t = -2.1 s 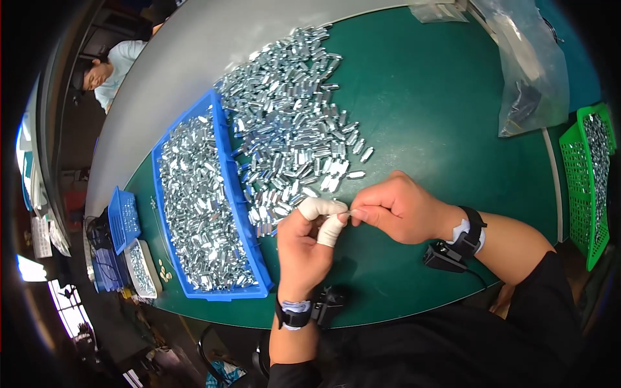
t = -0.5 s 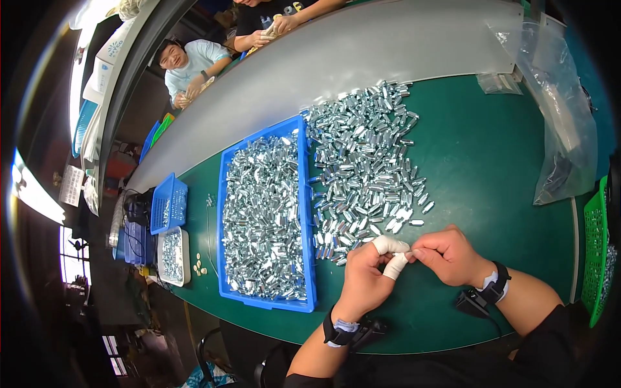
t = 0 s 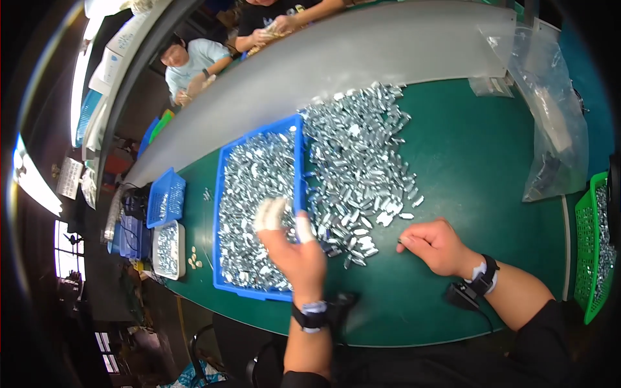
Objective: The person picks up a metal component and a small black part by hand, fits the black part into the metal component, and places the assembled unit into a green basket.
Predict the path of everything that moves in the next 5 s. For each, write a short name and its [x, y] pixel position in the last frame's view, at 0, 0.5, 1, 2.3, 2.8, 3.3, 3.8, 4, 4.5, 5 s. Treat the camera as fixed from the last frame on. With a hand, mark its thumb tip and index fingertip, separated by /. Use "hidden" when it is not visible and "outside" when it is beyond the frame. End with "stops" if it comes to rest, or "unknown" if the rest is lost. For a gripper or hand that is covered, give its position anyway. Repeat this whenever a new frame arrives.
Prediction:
silver metal sleeve: hidden [369, 241] [388, 239] [387, 243] hidden hidden hidden hidden hidden hidden
left hand: [295, 214]/[281, 202] [369, 248]/[368, 233] [386, 234]/[382, 227] [386, 243]/[387, 229] [340, 227]/[329, 206] [366, 249]/[374, 233] [377, 240]/[373, 236] [383, 241]/[378, 237] [343, 227]/[339, 223] [363, 240]/[360, 225]

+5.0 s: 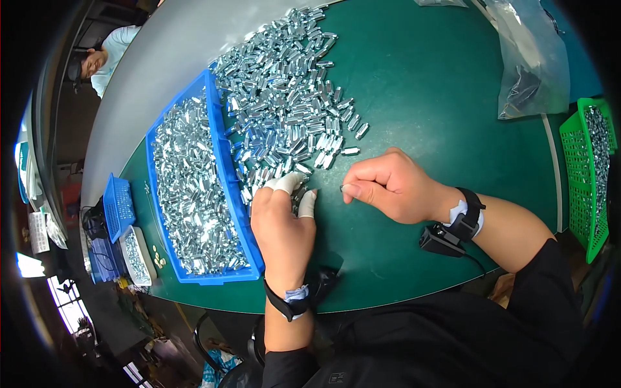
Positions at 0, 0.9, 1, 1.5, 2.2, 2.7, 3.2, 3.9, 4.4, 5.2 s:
silver metal sleeve: [299, 194] [334, 193] [338, 195] hidden hidden hidden hidden hidden hidden hidden
silver metal sleeve: hidden hidden hidden hidden hidden hidden hidden [300, 184] [332, 195] hidden
left hand: [310, 193]/[302, 177] [331, 193]/[326, 188] [335, 195]/[329, 188] [289, 185]/[272, 165] [327, 194]/[323, 186] [340, 192]/[332, 189] [217, 201]/[208, 187] [303, 185]/[297, 173] [324, 194]/[317, 188] [193, 242]/[187, 222]

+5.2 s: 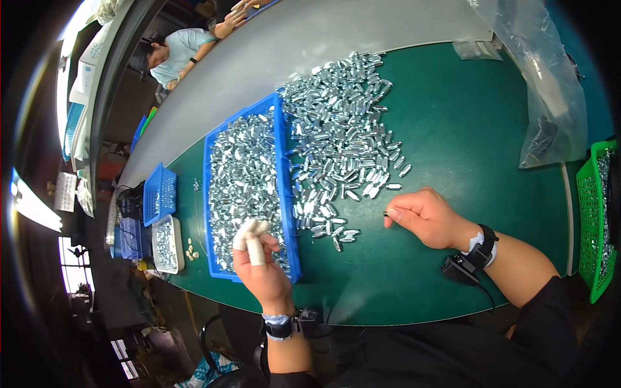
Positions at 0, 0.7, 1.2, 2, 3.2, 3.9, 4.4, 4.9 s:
left hand: [244, 238]/[241, 221] [271, 176]/[263, 155] [269, 223]/[248, 198] [337, 256]/[327, 236] [378, 220]/[382, 214] [383, 217]/[385, 214] [383, 218]/[386, 213] [273, 200]/[264, 190]

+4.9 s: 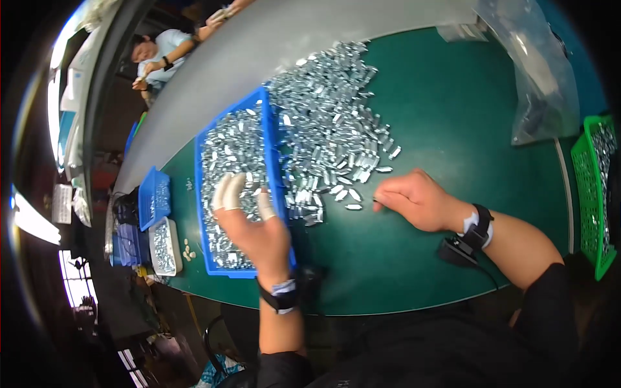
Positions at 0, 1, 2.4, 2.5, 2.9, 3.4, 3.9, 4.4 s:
small black pin: [375, 199] [377, 201] [380, 203] [381, 202] [382, 206] [379, 198] [391, 197] [389, 200]
silver metal sleeve: hidden [359, 202] [376, 207] [376, 205] [378, 209] hidden hidden hidden
silver metal sleeve: hidden hidden hidden hidden hidden hidden [363, 194] [383, 203]
left hand: [265, 193]/[256, 183] [357, 211]/[361, 196] [377, 208]/[376, 203] [376, 208]/[376, 202] [377, 209]/[378, 204] [335, 191]/[328, 174] [369, 200]/[368, 181] [381, 204]/[380, 196]
right hand: [382, 197]/[381, 209] [384, 201]/[379, 210] [385, 205]/[382, 210] [385, 204]/[382, 209] [386, 207]/[383, 212] [384, 198]/[383, 207] [395, 201]/[393, 209] [393, 200]/[392, 205]

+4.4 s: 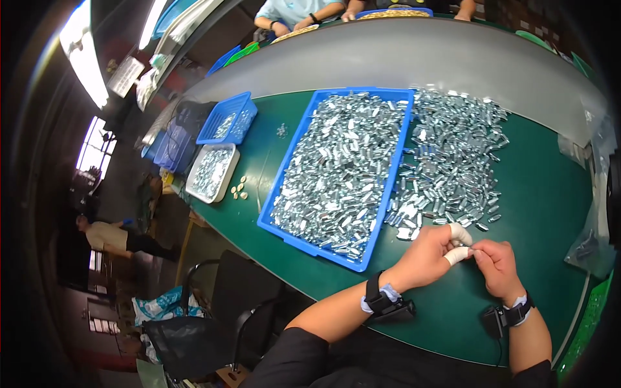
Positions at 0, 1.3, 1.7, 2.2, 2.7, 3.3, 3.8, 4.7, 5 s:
small black pin: [472, 250] [474, 238] [464, 246] stops
silver metal sleeve: hidden [444, 230] [451, 241] [455, 248] hidden hidden hidden hidden hidden
silver metal sleeve: hidden hidden hidden hidden [437, 221] [448, 237] [455, 246] hidden hidden
silver metal sleeve: hidden hidden hidden hidden hidden hidden hidden [442, 234] [453, 244]
left hand: [465, 250]/[467, 243] [443, 240]/[450, 225] [449, 240]/[449, 232] [453, 247]/[450, 240] [431, 221]/[436, 202] [445, 233]/[445, 230] [451, 245]/[449, 240] [441, 239]/[446, 224] [448, 242]/[452, 234]
right hand: [476, 252]/[470, 256] [475, 246]/[465, 251] [468, 250]/[461, 252] [463, 254]/[458, 255] stops

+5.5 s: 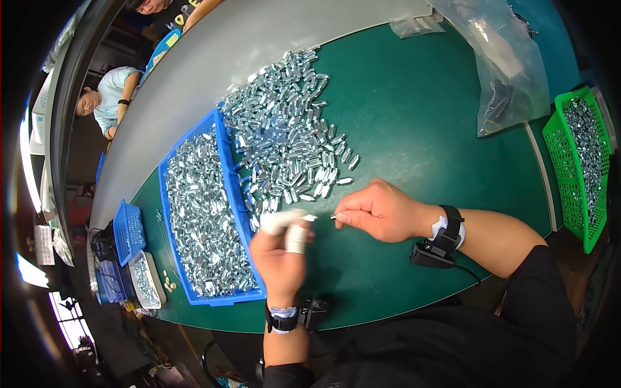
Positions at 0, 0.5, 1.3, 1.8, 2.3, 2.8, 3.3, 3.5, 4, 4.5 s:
left hand: [297, 221]/[292, 214] [289, 230]/[279, 212] [331, 226]/[324, 218] [333, 226]/[327, 219] [338, 222]/[333, 220] [337, 221]/[333, 220] [329, 218]/[328, 213] [328, 215]/[330, 210] [225, 233]/[217, 220] [313, 214]/[308, 195]

